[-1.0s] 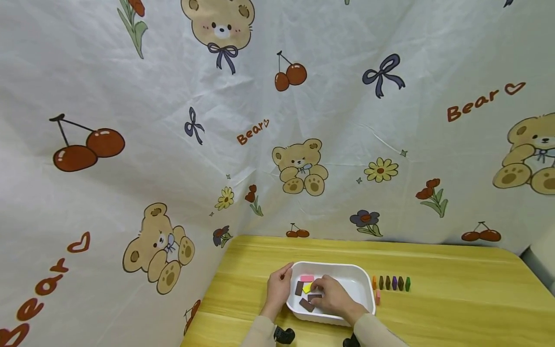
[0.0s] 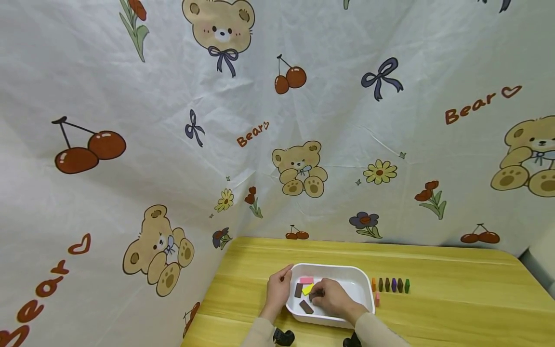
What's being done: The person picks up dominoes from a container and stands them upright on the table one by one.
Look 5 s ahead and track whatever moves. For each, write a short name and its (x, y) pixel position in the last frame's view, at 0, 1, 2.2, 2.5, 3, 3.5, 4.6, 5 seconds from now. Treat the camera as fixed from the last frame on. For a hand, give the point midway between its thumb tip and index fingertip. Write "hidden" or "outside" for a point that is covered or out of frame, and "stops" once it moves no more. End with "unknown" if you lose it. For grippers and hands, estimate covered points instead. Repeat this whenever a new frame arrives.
brown domino: (317, 294) (318, 287) (334, 292) (339, 295) (347, 297) (355, 299) (372, 298) (383, 299)
right hand: (316, 301) (319, 292) (333, 300) (338, 303) (346, 304) (354, 303) (373, 303) (384, 303)

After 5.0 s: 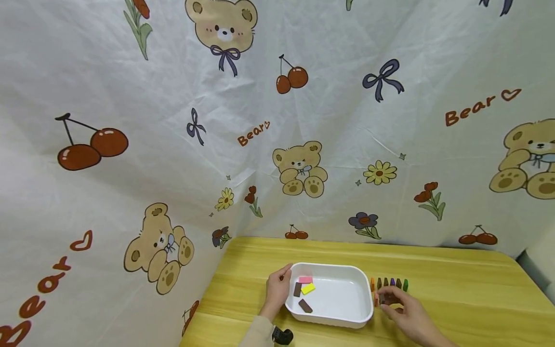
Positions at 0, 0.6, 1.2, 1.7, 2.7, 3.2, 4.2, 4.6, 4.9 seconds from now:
right hand: (383, 302) (387, 304) (388, 305) (387, 302) (389, 301) (390, 300) (360, 292) (352, 293) (347, 294)

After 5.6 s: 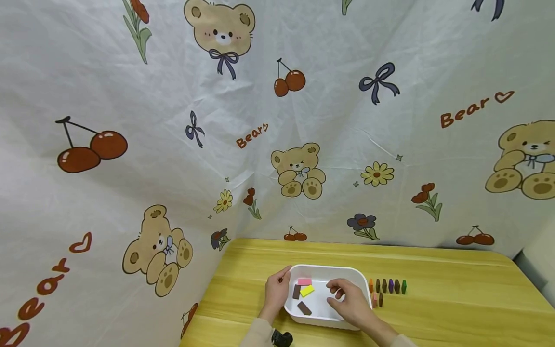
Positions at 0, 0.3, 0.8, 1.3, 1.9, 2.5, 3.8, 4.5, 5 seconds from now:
right hand: (332, 296) (326, 295) (322, 294) (317, 294) (311, 294) (308, 298) (310, 308) stops

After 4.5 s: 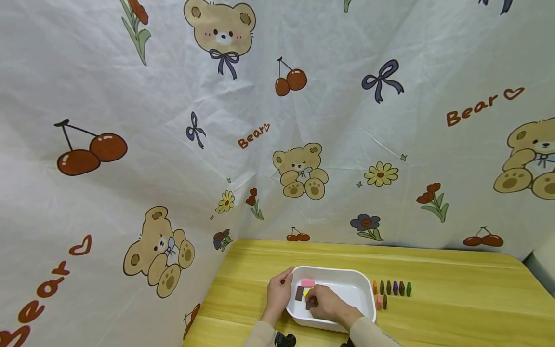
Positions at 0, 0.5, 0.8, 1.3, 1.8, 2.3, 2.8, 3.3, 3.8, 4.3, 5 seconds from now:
brown domino: (310, 304) (311, 302) (311, 300) (313, 297) (320, 297) (323, 302) (328, 303) (335, 304) (344, 305) (351, 306) (361, 305)
right hand: (314, 310) (314, 308) (314, 306) (315, 304) (321, 303) (322, 305) (328, 306) (335, 308) (344, 308) (351, 308) (362, 306)

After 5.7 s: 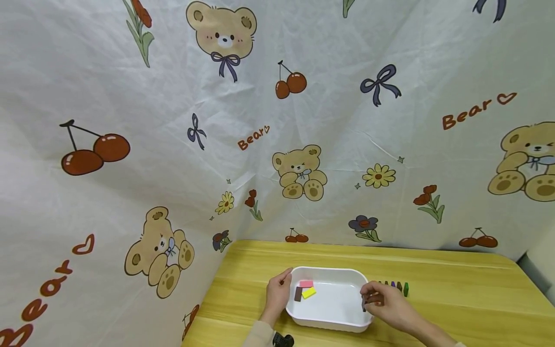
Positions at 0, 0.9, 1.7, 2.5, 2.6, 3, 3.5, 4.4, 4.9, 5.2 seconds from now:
brown domino: (364, 304) (384, 305) (389, 306) stops
right hand: (367, 305) (387, 306) (392, 306) (394, 307) (393, 307) (394, 306) (396, 306) (396, 306) (401, 305) (395, 300)

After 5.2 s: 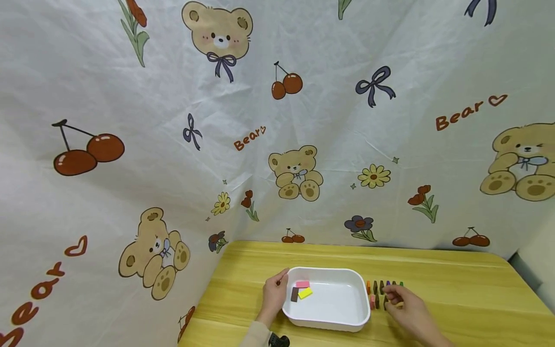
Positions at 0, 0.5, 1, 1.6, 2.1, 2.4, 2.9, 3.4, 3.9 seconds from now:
right hand: (390, 300) (367, 298) (353, 298) (347, 297) (343, 297) (341, 297) (334, 295) (324, 293) (316, 295)

